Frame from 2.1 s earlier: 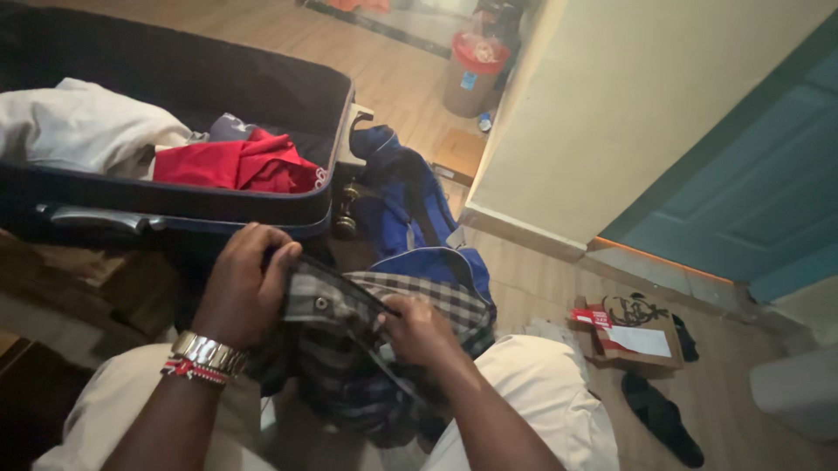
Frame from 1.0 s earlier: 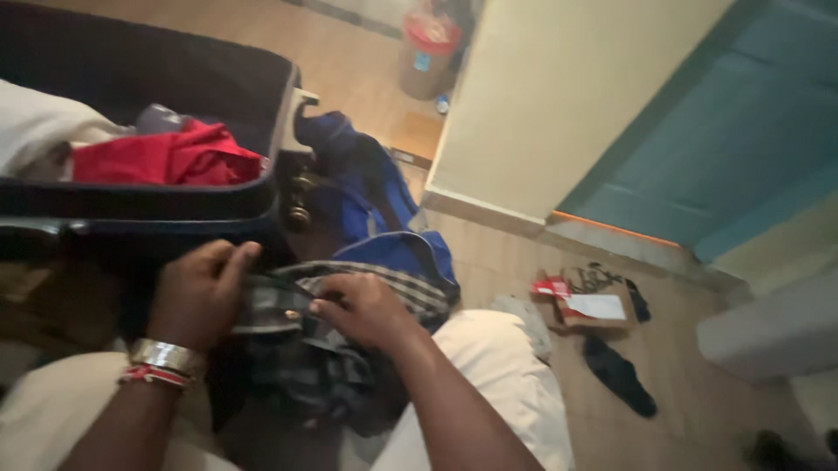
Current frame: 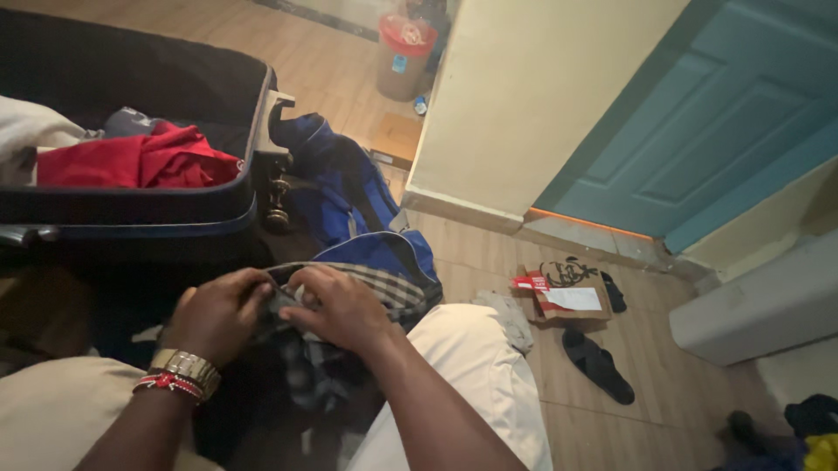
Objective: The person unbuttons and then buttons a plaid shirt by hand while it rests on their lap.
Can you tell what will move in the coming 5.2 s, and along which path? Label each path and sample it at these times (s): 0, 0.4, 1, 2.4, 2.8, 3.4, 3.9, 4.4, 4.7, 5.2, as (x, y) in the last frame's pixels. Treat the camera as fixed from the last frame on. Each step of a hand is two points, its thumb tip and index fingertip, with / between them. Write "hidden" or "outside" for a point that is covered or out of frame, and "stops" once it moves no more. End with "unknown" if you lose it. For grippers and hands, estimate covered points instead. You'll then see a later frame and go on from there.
grey and black plaid shirt: (308, 366) (293, 350) (293, 369) (304, 351) (288, 351) (274, 342) (292, 346) (281, 354) (291, 356) (289, 360)
left hand: (267, 289)/(268, 286) (230, 265)/(233, 259) (281, 289)/(297, 287) (236, 249)/(219, 284) (156, 241)/(147, 273) (168, 236)/(152, 262) (221, 247)/(203, 270) (206, 293)/(199, 265) (183, 295)/(186, 284) (209, 301)/(201, 283)
right hand: (282, 315)/(294, 289) (296, 288)/(301, 269) (299, 294)/(293, 281) (433, 217)/(413, 245) (421, 226)/(408, 239) (273, 324)/(290, 244) (300, 272)/(321, 264) (309, 267)/(319, 239) (302, 268)/(305, 243) (279, 292)/(279, 251)

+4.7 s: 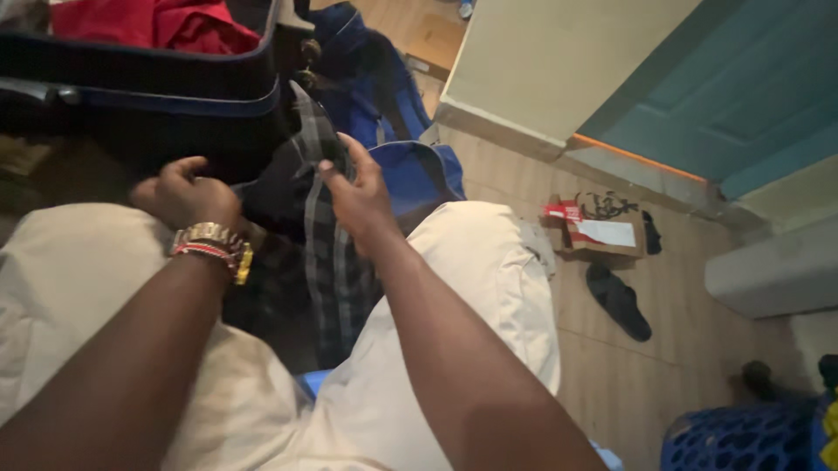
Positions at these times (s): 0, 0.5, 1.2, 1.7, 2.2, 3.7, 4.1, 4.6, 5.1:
grey and black plaid shirt: (308, 255) (305, 258) (310, 260) (311, 262) (316, 264) (313, 265) (317, 270) stops
left hand: (200, 181)/(203, 169) (226, 189)/(218, 169) (264, 161)/(245, 150) (277, 159)/(272, 153) (293, 167)/(291, 163) (296, 181)/(304, 184) (301, 177)/(306, 194) (292, 178)/(292, 166) (276, 203)/(294, 195)
right hand: (322, 164)/(327, 138) (297, 186)/(299, 141) (282, 179)/(275, 144) (295, 182)/(295, 159) (308, 176)/(305, 169) (307, 197)/(315, 177) (312, 206)/(301, 180) (302, 186)/(309, 173) (324, 179)/(315, 195)

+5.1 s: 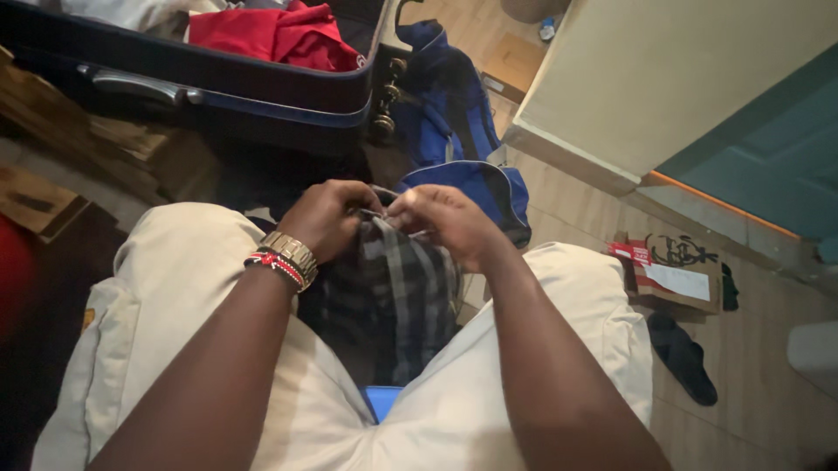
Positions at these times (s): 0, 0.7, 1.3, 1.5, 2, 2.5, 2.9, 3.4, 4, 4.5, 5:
grey and black plaid shirt: (386, 290) (383, 294) (382, 285) (376, 275) (386, 289) (385, 293) (381, 295) (389, 275) (392, 266) (384, 273) (377, 280)
left hand: (359, 216)/(376, 210) (343, 213)/(360, 204) (340, 208)/(349, 206) (309, 193)/(314, 193) (391, 203)/(400, 198) (387, 225)/(404, 211) (367, 233)/(390, 203) (379, 171)/(372, 162) (385, 176)/(373, 154) (387, 195)/(367, 177) (375, 182)/(360, 172)
right hand: (408, 200)/(396, 213) (393, 252)/(377, 249) (411, 183)/(408, 195) (400, 184)/(416, 189) (401, 183)/(410, 183) (406, 206)/(407, 196) (399, 215)/(396, 202) (425, 188)/(433, 171) (408, 168)/(406, 156) (412, 184)/(408, 170) (384, 201)/(392, 198)

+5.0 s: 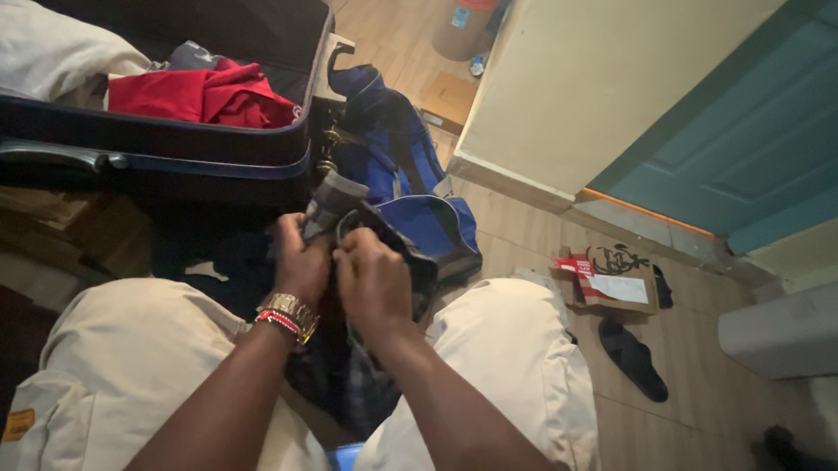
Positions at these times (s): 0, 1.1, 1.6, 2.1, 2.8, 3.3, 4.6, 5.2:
grey and black plaid shirt: (340, 327) (353, 317) (358, 322) (353, 327) (352, 312) (364, 312) (355, 323) (376, 305)
left hand: (330, 229)/(314, 219) (334, 234)/(312, 229) (352, 253)/(352, 267) (367, 262)/(362, 285) (309, 231)/(316, 255) (345, 255)/(299, 240) (342, 235)/(338, 244) (375, 294)/(354, 232)
right hand: (340, 249)/(347, 245) (375, 240)/(369, 234) (354, 248)/(361, 242) (356, 244)/(368, 241) (342, 256)/(359, 251) (367, 249)/(374, 248) (354, 261)/(363, 239) (415, 227)/(403, 241)

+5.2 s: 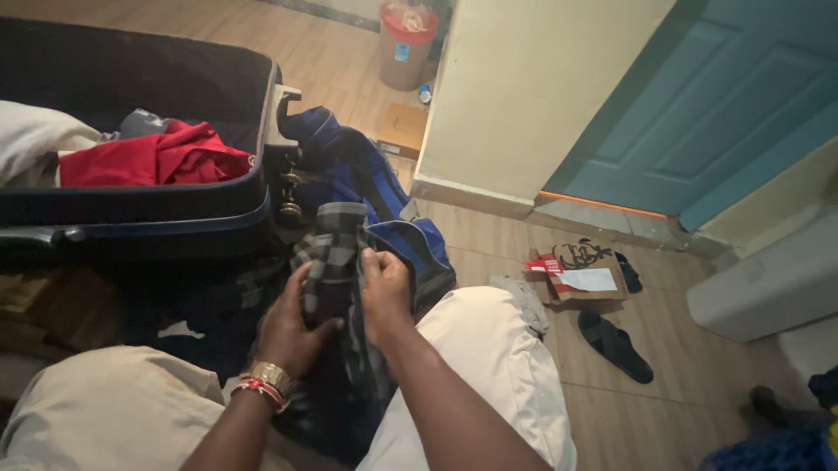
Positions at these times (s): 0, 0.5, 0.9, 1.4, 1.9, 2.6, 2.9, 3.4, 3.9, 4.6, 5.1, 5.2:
grey and black plaid shirt: (340, 334) (330, 341) (316, 343) (323, 338) (313, 338) (317, 338) (305, 338) (307, 339) (313, 339) (303, 349) (298, 358) (302, 359)
left hand: (338, 323)/(308, 266) (319, 280)/(319, 286) (285, 275)/(296, 286) (316, 289)/(304, 275) (303, 298)/(281, 307) (297, 311)/(282, 300) (290, 276)/(289, 278) (288, 274)/(258, 286) (328, 307)/(282, 252) (291, 302)/(290, 269) (304, 293)/(300, 263) (302, 291)/(298, 264)
right hand: (366, 251)/(357, 267) (334, 266)/(339, 267) (329, 294)/(337, 287) (341, 263)/(342, 268) (305, 307)/(305, 284) (352, 271)/(361, 256) (322, 284)/(312, 279) (292, 295)/(310, 293) (308, 271)/(308, 292) (302, 281)/(309, 269) stops

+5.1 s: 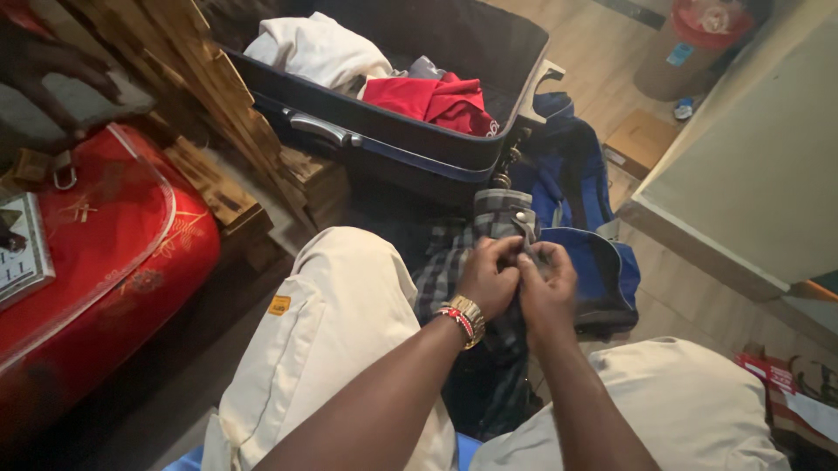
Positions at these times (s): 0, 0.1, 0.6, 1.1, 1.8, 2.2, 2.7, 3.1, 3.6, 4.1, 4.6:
grey and black plaid shirt: (482, 321) (484, 323) (492, 325) (489, 327) (489, 324) (496, 316) (517, 315) (505, 324) (513, 326) (525, 326) (526, 318)
left hand: (511, 268)/(518, 240) (511, 266)/(516, 239) (509, 257)/(500, 233) (495, 248)/(502, 243) (491, 249)/(498, 243) (482, 274)/(456, 297) (527, 277)/(521, 303) (534, 279)/(521, 244) (532, 250)/(546, 240) (518, 303)/(523, 267) (447, 263)/(455, 243)
right hand: (520, 256)/(526, 251) (519, 256)/(526, 249) (519, 261)/(522, 252) (495, 298)/(505, 258) (523, 277)/(529, 263) (569, 258)/(570, 253) (594, 254)/(602, 249) (560, 258)/(567, 249) (573, 268)/(583, 251) (655, 253)/(635, 258) (755, 272)/(728, 256)

